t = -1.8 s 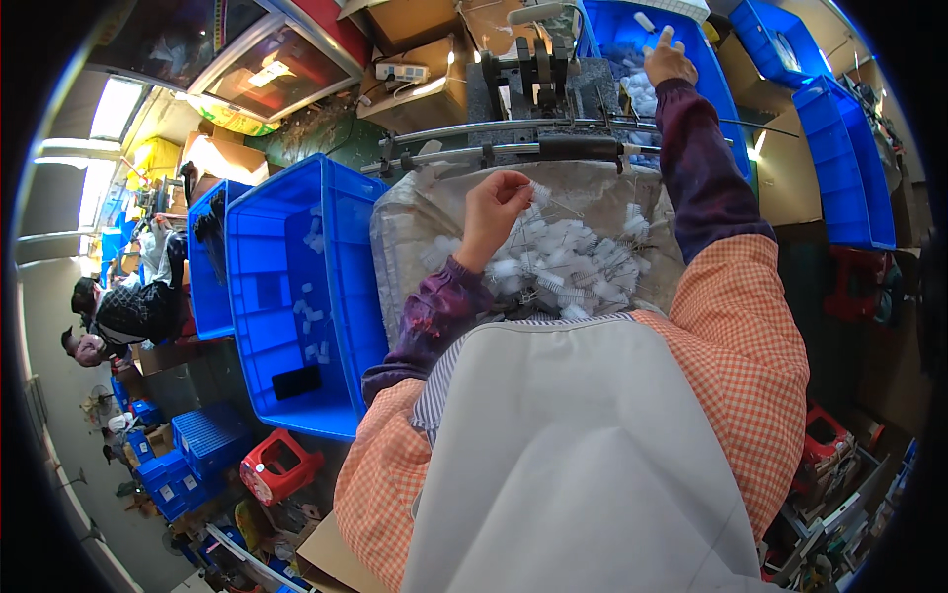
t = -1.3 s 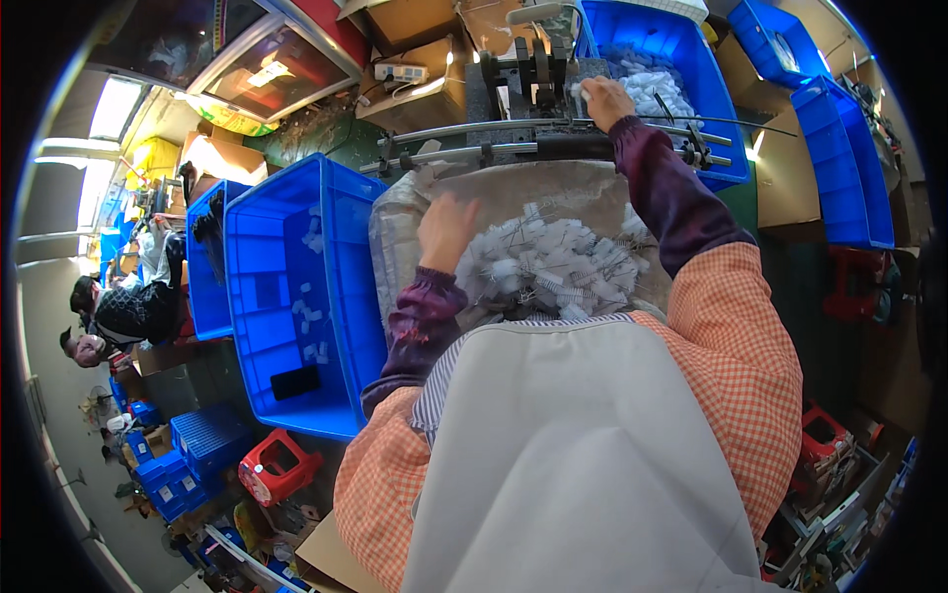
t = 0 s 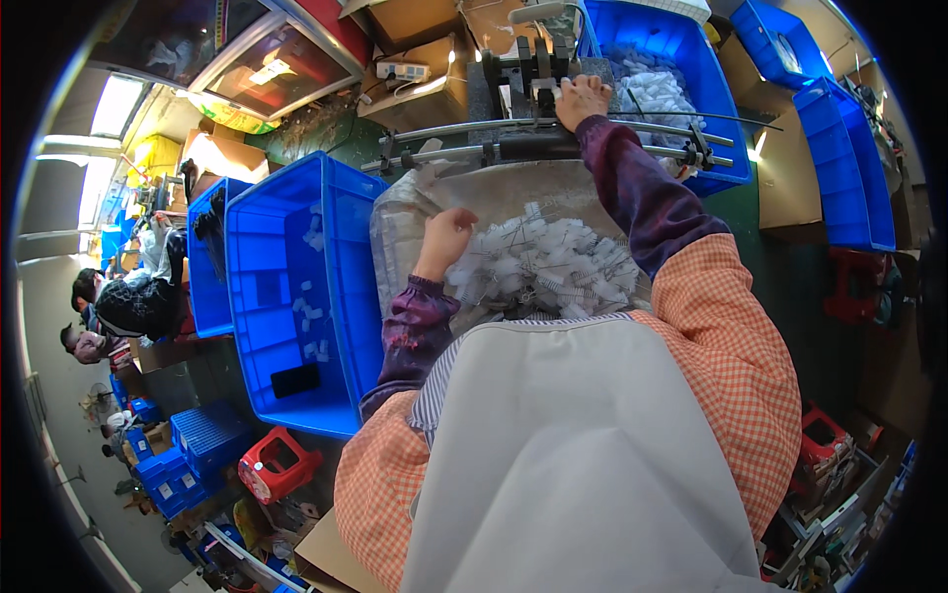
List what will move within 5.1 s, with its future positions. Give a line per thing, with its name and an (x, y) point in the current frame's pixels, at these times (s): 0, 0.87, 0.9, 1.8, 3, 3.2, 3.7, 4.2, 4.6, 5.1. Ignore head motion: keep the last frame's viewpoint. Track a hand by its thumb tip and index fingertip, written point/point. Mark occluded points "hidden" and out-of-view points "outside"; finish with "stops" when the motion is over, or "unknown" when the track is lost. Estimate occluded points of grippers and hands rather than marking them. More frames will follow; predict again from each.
small white wire-stem brush: (560, 93) (653, 25) (657, 25) hidden hidden hidden hidden hidden hidden hidden
small white wire-stem brush: (472, 227) (495, 193) (500, 192) (574, 87) (567, 89) (582, 84) hidden hidden hidden hidden
small white wire-stem brush: hidden hidden hidden hidden (466, 226) (457, 214) (494, 195) (515, 179) (581, 88) (574, 87)
left hand: (467, 227)/(472, 220) (480, 186)/(478, 183) (484, 184)/(483, 181) (469, 242)/(458, 228) (467, 230)/(467, 223) (463, 213)/(463, 206) (488, 192)/(488, 186) (503, 183)/(502, 179) (470, 236)/(450, 237) (470, 239)/(454, 236)
right hand: (559, 93)/(567, 88) (625, 65)/(629, 57) (612, 74)/(614, 63) (582, 86)/(580, 81) (570, 93)/(576, 88) (596, 91)/(597, 85) (590, 98)/(588, 81) (517, 192)/(508, 190) (590, 90)/(585, 85) (580, 88)/(576, 82)

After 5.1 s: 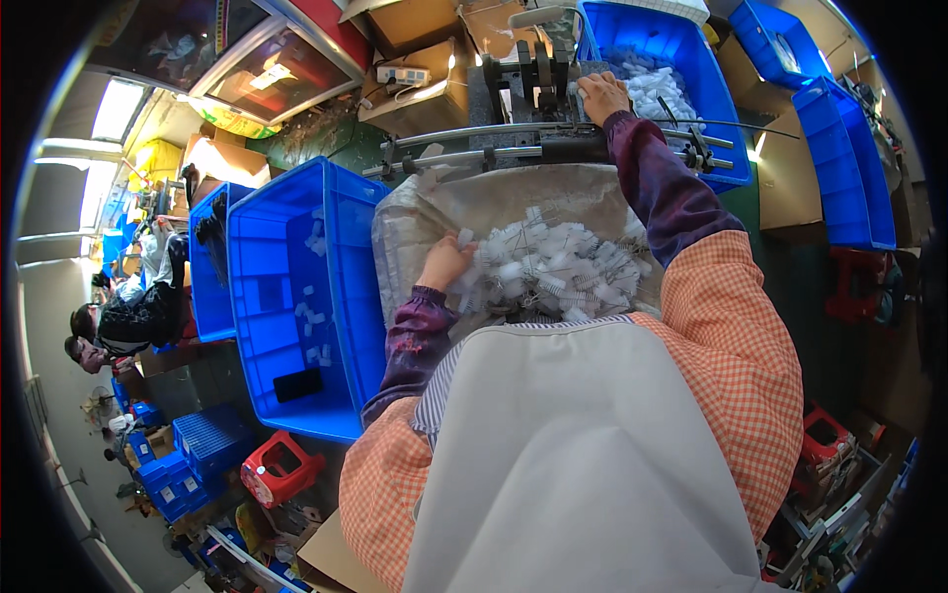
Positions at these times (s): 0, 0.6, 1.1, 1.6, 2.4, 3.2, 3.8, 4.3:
small white wire-stem brush: (575, 90) (572, 88) (570, 90) (647, 19) hidden hidden hidden hidden
small white wire-stem brush: hidden hidden (465, 209) (494, 199) (575, 90) (576, 87) (573, 89) (656, 31)
small white wire-stem brush: hidden hidden hidden hidden hidden hidden (491, 212) (529, 182)
left hand: (472, 244)/(456, 240) (465, 225)/(463, 203) (468, 204)/(467, 196) (486, 192)/(484, 185) (494, 253)/(473, 245) (485, 229)/(483, 228) (481, 201)/(482, 198) (516, 182)/(514, 174)
right hand: (581, 91)/(577, 85) (581, 97)/(589, 92) (581, 97)/(585, 91) (643, 45)/(652, 41) (587, 91)/(584, 86) (584, 98)/(592, 92) (588, 95)/(591, 90) (606, 80)/(609, 70)

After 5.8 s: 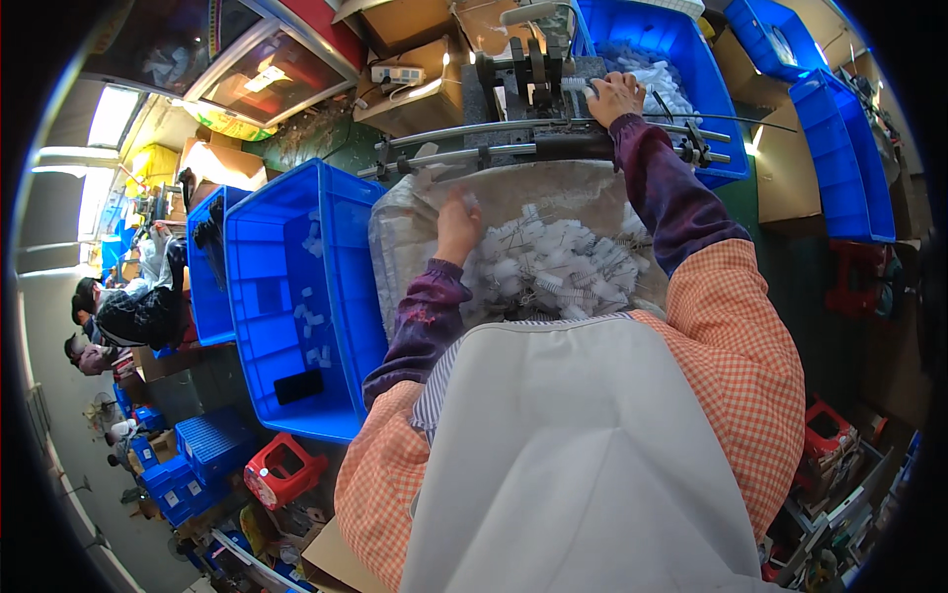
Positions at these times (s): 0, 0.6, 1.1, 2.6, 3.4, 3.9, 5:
small white wire-stem brush: (575, 85) (556, 86) (607, 42) hidden hidden hidden hidden
small white wire-stem brush: (471, 202) (459, 193) (480, 183) (572, 85) (542, 88) (580, 84) hidden
left hand: (476, 207)/(465, 189) (466, 192)/(455, 179) (475, 182)/(470, 172) (502, 231)/(498, 231) (506, 214)/(504, 206) (499, 206)/(505, 193) (495, 258)/(491, 243)
right hand: (588, 91)/(595, 85) (563, 92)/(569, 89) (625, 52)/(633, 48) (579, 87)/(574, 80) (551, 93)/(558, 88) (601, 83)/(602, 82) (663, 132)/(665, 135)

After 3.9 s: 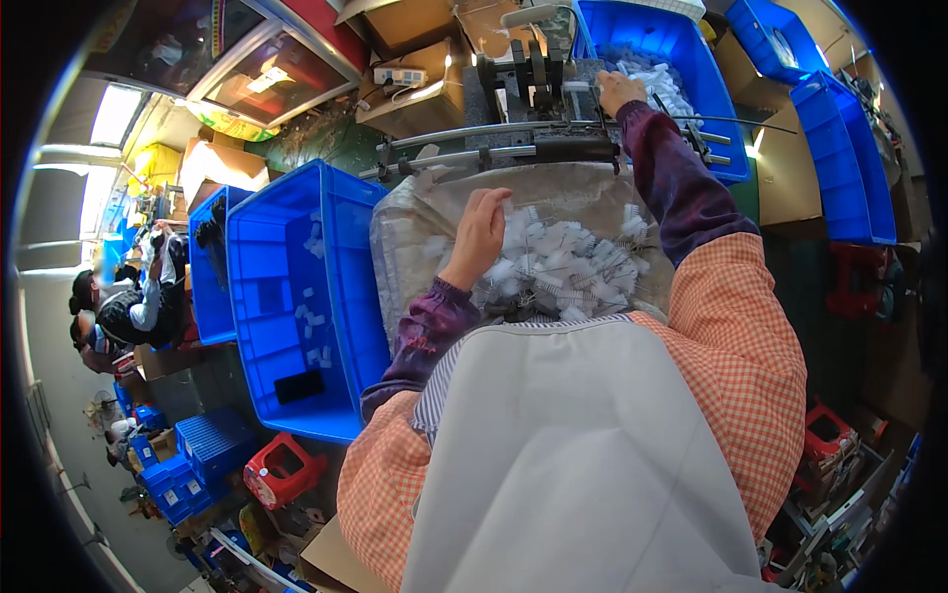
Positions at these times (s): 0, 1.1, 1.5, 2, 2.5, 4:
bunch of white brushes: hidden (658, 123) (643, 113) (619, 61) (624, 72) (617, 55)
left hand: (500, 206)/(506, 194) (496, 259)/(492, 244) (494, 262)/(492, 247) (488, 263)/(484, 249) (488, 261)/(484, 247) (476, 267)/(473, 254)
right hand: (603, 85)/(604, 84) (665, 135)/(666, 137) (657, 106)/(645, 111) (646, 57)/(637, 55) (654, 97)/(645, 104) (620, 62)/(617, 57)

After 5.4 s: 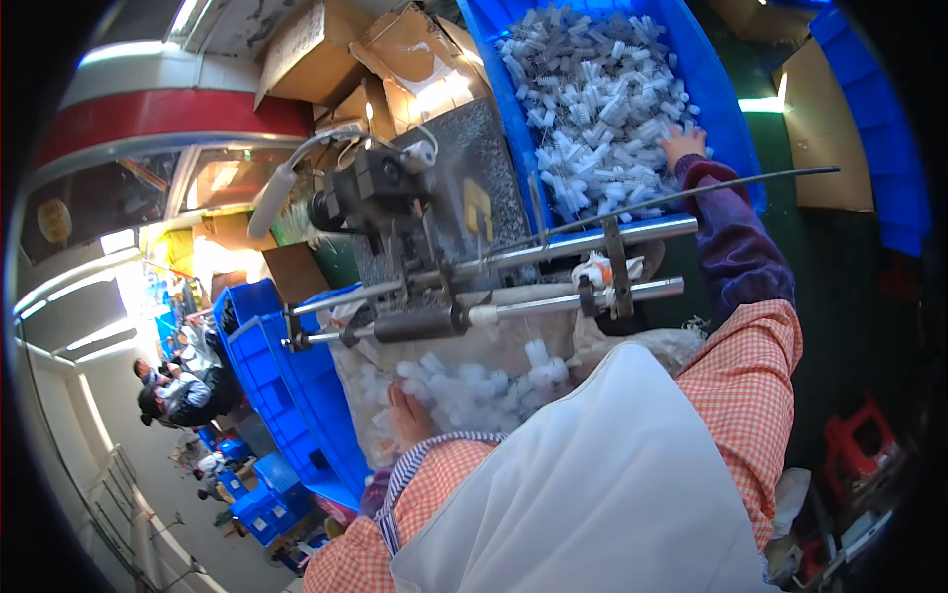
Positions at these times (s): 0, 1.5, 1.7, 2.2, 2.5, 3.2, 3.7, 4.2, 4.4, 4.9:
small white wire-stem brush: hidden hidden hidden hidden hidden hidden (368, 381) (409, 343) (426, 208) (441, 171)
left hand: (412, 396)/(404, 383) (350, 407)/(391, 395) (359, 383)/(364, 367) (383, 401)/(411, 403) (405, 401)/(430, 405) (402, 361)/(400, 347) (375, 383)/(368, 372) (397, 385)/(391, 365) (443, 378)/(433, 357) (443, 381)/(439, 369)
right hand: (671, 161)/(659, 147) (409, 444)/(385, 412) (428, 373)/(421, 355) (404, 397)/(410, 352) (412, 400)/(424, 353) (453, 355)/(448, 340) (420, 372)/(407, 357) (421, 348)/(407, 333) (432, 217)/(431, 202) (451, 170)/(448, 160)

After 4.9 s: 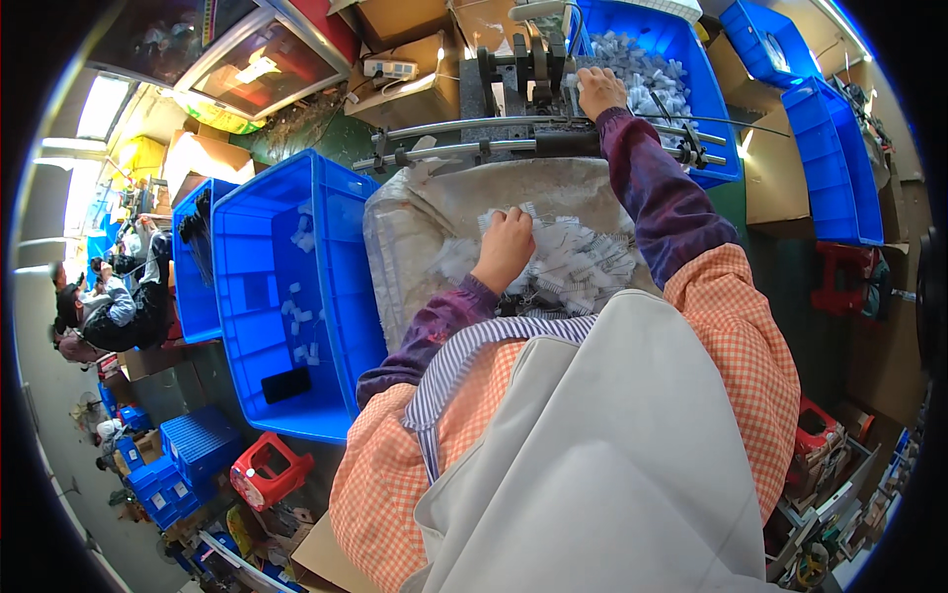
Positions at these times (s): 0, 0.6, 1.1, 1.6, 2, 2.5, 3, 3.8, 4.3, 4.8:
small white wire-stem brush: (572, 83) (569, 83) (573, 84) (552, 85) (589, 73) hidden hidden hidden hidden hidden
small white wire-stem brush: hidden (518, 213) (517, 205) (512, 201) (525, 191) (553, 135) (572, 84) (570, 85) (575, 83) (546, 88)
left hand: (526, 238)/(526, 226) (511, 222)/(513, 209) (509, 214)/(509, 198) (506, 209)/(503, 194) (518, 199)/(517, 181) (540, 184)/(527, 163) (524, 218)/(520, 211) (516, 248)/(506, 229) (513, 226)/(506, 221) (505, 216)/(503, 203)
right hand: (581, 84)/(580, 78) (575, 83)/(572, 78) (583, 94)/(591, 87) (559, 91)/(565, 86) (616, 72)/(617, 68) (568, 136)/(555, 127) (580, 85)/(581, 81) (577, 84)/(580, 80) (586, 88)/(591, 81) (553, 92)/(559, 87)

